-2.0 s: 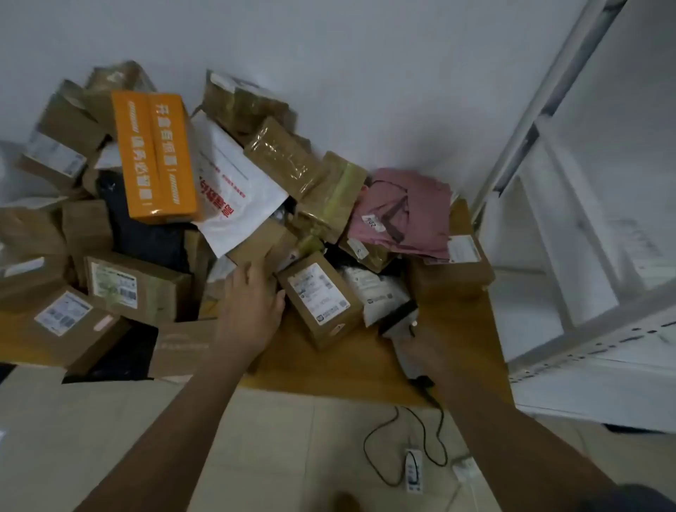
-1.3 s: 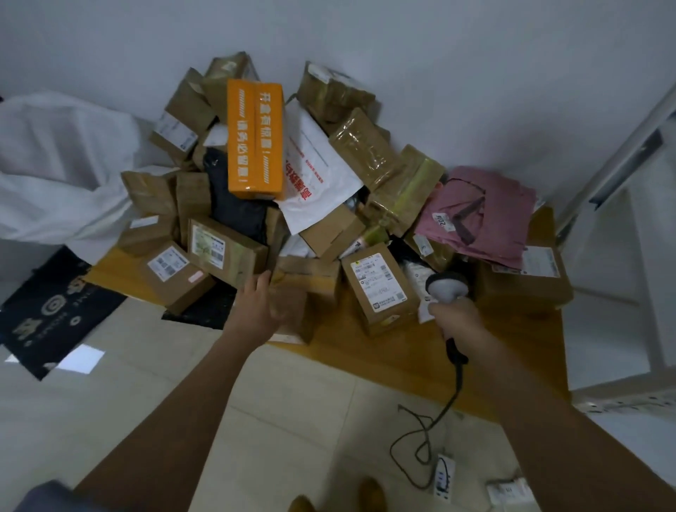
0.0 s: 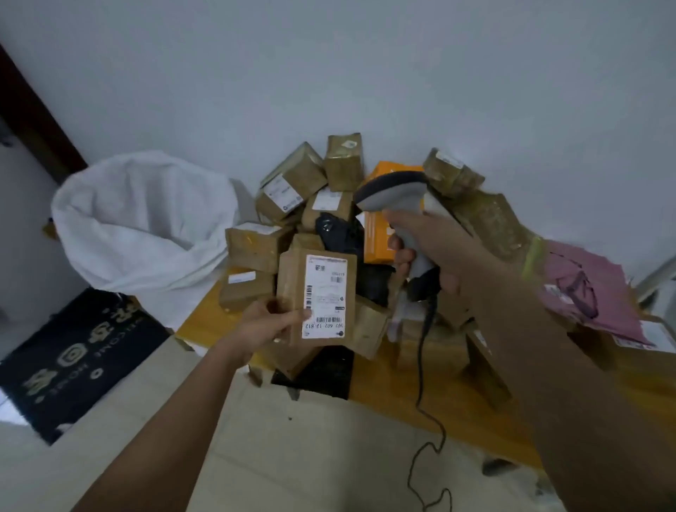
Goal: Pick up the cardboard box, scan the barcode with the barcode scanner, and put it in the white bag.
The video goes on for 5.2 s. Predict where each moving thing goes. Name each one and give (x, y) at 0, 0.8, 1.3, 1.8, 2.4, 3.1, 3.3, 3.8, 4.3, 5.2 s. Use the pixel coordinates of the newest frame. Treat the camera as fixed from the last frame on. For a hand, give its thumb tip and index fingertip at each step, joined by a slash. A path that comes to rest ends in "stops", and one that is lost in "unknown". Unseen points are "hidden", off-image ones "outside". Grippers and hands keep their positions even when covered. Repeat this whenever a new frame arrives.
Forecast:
grey barcode scanner: (407, 222) (318, 136) (302, 124) (271, 126) (301, 122) (310, 89) (309, 88) (286, 125) (283, 146) (301, 177)
cardboard box with large white label: (320, 298) (248, 144) (269, 148) (272, 209) (276, 183) (285, 181) (282, 182) (241, 214) (189, 227) (182, 243)
cardboard box with yellow tape and white label: (257, 248) (257, 248) (257, 248) (257, 248) (257, 248) (257, 248) (257, 248) (257, 248) (257, 248) (255, 221)
left hand: (314, 311)/(298, 303) (253, 142)/(242, 151) (225, 135)/(222, 147) (222, 195)/(239, 179) (259, 168)/(258, 187) (269, 166)/(268, 181) (267, 167)/(266, 182) (226, 184)/(229, 201) (211, 193)/(208, 208) (236, 210)/(236, 223)
right hand: (380, 210)/(387, 225) (290, 118)/(300, 142) (267, 123)/(283, 132) (247, 159)/(263, 142) (294, 100)/(295, 127) (304, 67)/(303, 93) (303, 65)/(302, 92) (269, 110)/(276, 130) (271, 143)/(275, 153) (289, 174)/(293, 181)

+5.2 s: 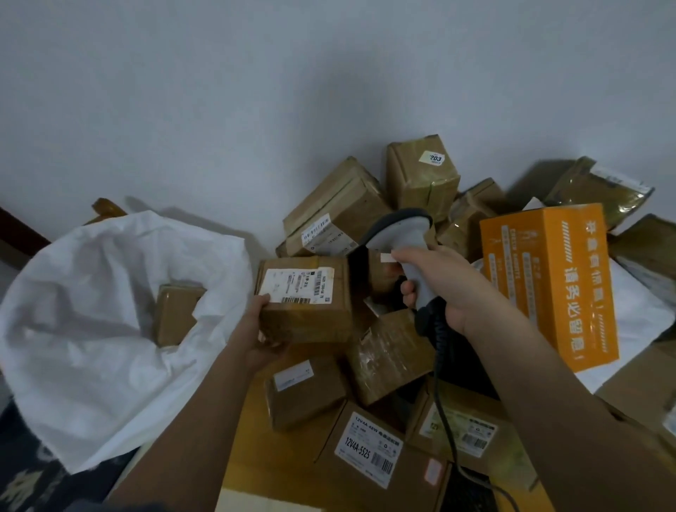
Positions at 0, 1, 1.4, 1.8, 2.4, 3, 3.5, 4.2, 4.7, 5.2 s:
grey barcode scanner: (410, 253) (420, 229) (409, 263) (343, 255) (294, 274) (309, 301) (311, 288) (358, 271) (331, 219) (349, 192)
cardboard box with yellow tape and white label: (304, 299) (280, 216) (243, 325) (254, 300) (271, 310) (296, 318) (276, 310) (273, 284) (233, 264) (241, 261)
left hand: (276, 294)/(275, 308) (321, 290)/(320, 283) (278, 285)/(249, 281) (293, 301)/(268, 281) (274, 308)/(253, 305) (280, 315)/(299, 338) (260, 335)/(257, 325) (250, 328)/(269, 302) (228, 285)/(197, 273) (239, 275)/(211, 271)
right hand: (388, 252)/(390, 257) (387, 241)/(407, 217) (382, 274)/(408, 248) (324, 266)/(341, 252) (282, 292)/(299, 267) (302, 323)/(314, 295) (284, 325)/(316, 276) (332, 280)/(347, 258) (323, 201)/(312, 226) (343, 169)/(328, 193)

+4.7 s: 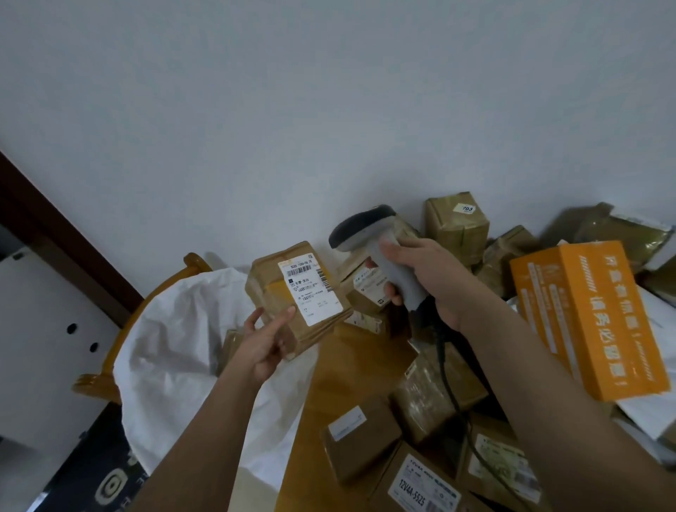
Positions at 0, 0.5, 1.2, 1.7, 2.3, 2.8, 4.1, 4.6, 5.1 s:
grey barcode scanner: (382, 251) (396, 232) (324, 281) (329, 303) (358, 277) (444, 272) (399, 249) (415, 235) (426, 237)
cardboard box with yellow tape and white label: (299, 298) (305, 294) (216, 327) (220, 335) (232, 340) stops
long cardboard box with folded-over label: (368, 279) (368, 279) (368, 279) (368, 279) (368, 279) (381, 257) (315, 252) (301, 261) (308, 267)
left hand: (297, 312)/(270, 305) (304, 305)/(280, 304) (230, 323)/(196, 350) (239, 352)/(230, 353) (291, 317)/(276, 311) (362, 274)/(361, 291) (302, 281)/(294, 285) (291, 291)/(294, 286) (292, 297)/(293, 293)
right hand: (377, 238)/(368, 257) (391, 215)/(379, 234) (313, 276)/(315, 288) (318, 301)/(321, 313) (348, 274)/(346, 284) (436, 268)/(430, 267) (395, 240)/(385, 258) (414, 220)/(397, 249) (427, 223)/(404, 249)

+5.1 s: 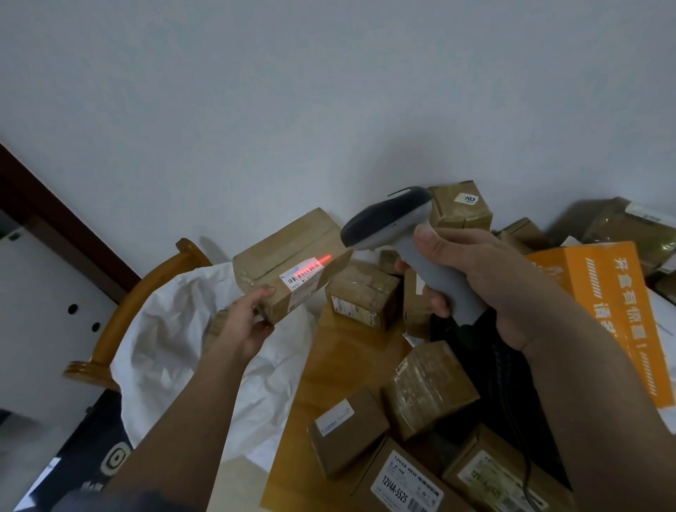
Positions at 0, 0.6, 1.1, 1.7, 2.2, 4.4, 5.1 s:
grey barcode scanner: (412, 243) (386, 262) (331, 274) (304, 311) (294, 331) (326, 309) (315, 253)
long cardboard box with folded-over label: (293, 263) (269, 282) (198, 316) (200, 326) (198, 334) (244, 332) (244, 332)
white woven bag: (206, 361) (206, 361) (206, 361) (206, 361) (206, 361) (242, 359) (210, 296)
left hand: (278, 293)/(280, 288) (257, 311)/(257, 303) (221, 330)/(170, 335) (221, 362)/(181, 356) (216, 372)/(174, 367) (194, 356)/(179, 367) (130, 240)/(144, 250)
right hand: (412, 229)/(389, 253) (384, 250)/(371, 279) (313, 288)/(308, 288) (290, 323)/(287, 314) (280, 342)/(282, 334) (311, 323)/(313, 310) (295, 267)/(304, 252)

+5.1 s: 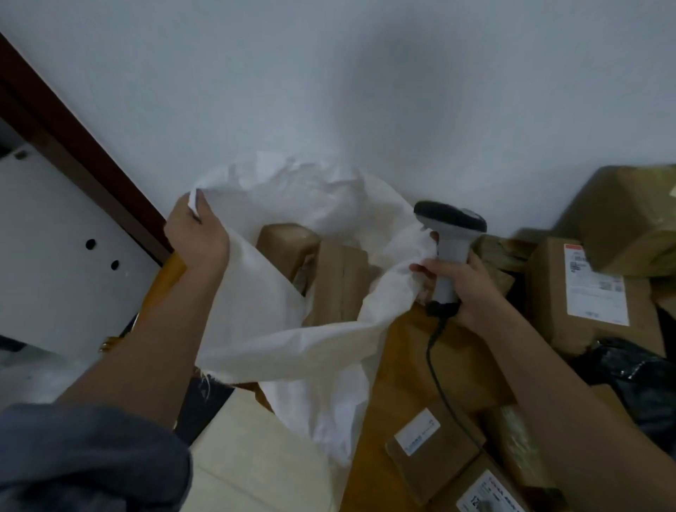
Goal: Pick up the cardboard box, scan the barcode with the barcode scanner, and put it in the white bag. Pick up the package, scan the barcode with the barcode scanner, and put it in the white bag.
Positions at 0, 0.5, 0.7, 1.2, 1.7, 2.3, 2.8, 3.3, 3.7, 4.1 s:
grey barcode scanner: (449, 245) (448, 245) (445, 289) (476, 305) (527, 351) (606, 366) (598, 351) (627, 337) (657, 329) (644, 334)
small yellow-taped box with red sticker: (433, 448) (433, 448) (433, 448) (433, 448) (440, 439) (485, 390) (519, 360) (499, 315) (535, 320) (553, 343)
white woven bag: (306, 290) (299, 293) (303, 305) (292, 320) stops
left hand: (190, 194)/(205, 209) (164, 175)/(181, 205) (199, 248)/(177, 249) (356, 307)/(362, 298) (465, 492)/(439, 410) (499, 401)/(462, 367) (519, 353)/(517, 359) (494, 353)/(493, 328) (520, 345)/(506, 327) (536, 370)/(511, 340)
right hand: (420, 262)/(428, 240) (419, 264)/(430, 242) (417, 310)/(432, 295) (462, 325)/(462, 317) (511, 352)/(524, 333) (582, 376)/(589, 350) (562, 373)/(588, 328) (590, 338)/(610, 320) (613, 341)/(635, 316) (608, 343)/(620, 317)

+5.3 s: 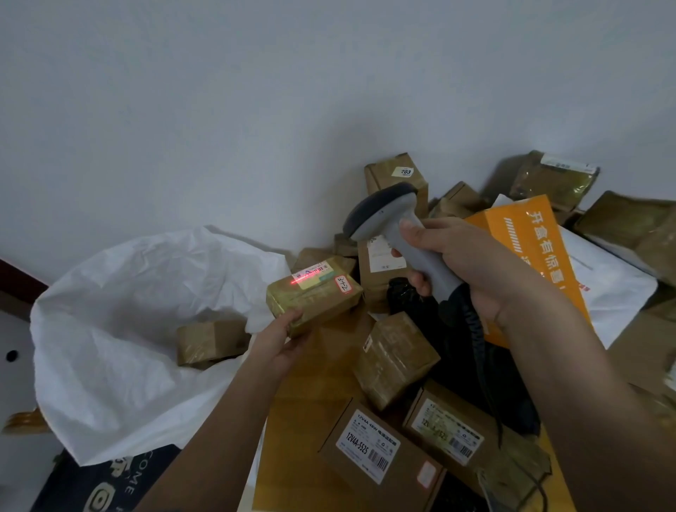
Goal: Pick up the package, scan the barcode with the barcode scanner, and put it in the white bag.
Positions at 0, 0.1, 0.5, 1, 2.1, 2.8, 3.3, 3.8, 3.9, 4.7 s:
grey barcode scanner: (401, 232) (403, 232) (381, 234) (337, 270) (441, 289) (414, 276) (432, 274) (429, 245) (430, 241) (393, 251)
small yellow-taped box with red sticker: (314, 295) (315, 294) (308, 298) (177, 313) (167, 331) stops
tape-wrapped brown box with small barcode: (394, 359) (394, 359) (394, 359) (394, 359) (403, 352) (324, 283) (348, 275) (357, 300) (359, 296) (300, 285)
left hand: (306, 313)/(296, 315) (307, 312)/(297, 314) (299, 316)/(291, 319) (170, 311)/(184, 319) (420, 381)/(386, 310) (302, 297)/(263, 282) (335, 328)/(291, 267) (324, 317)/(321, 313) (325, 326)/(324, 308) (275, 288)/(272, 297)
right hand: (392, 221)/(386, 240) (394, 221)/(389, 240) (373, 223)/(368, 241) (324, 261)/(327, 273) (427, 276)/(423, 292) (392, 264)/(405, 272) (404, 245)/(420, 268) (399, 246)/(415, 237) (399, 244)/(417, 236) (378, 239)/(381, 251)

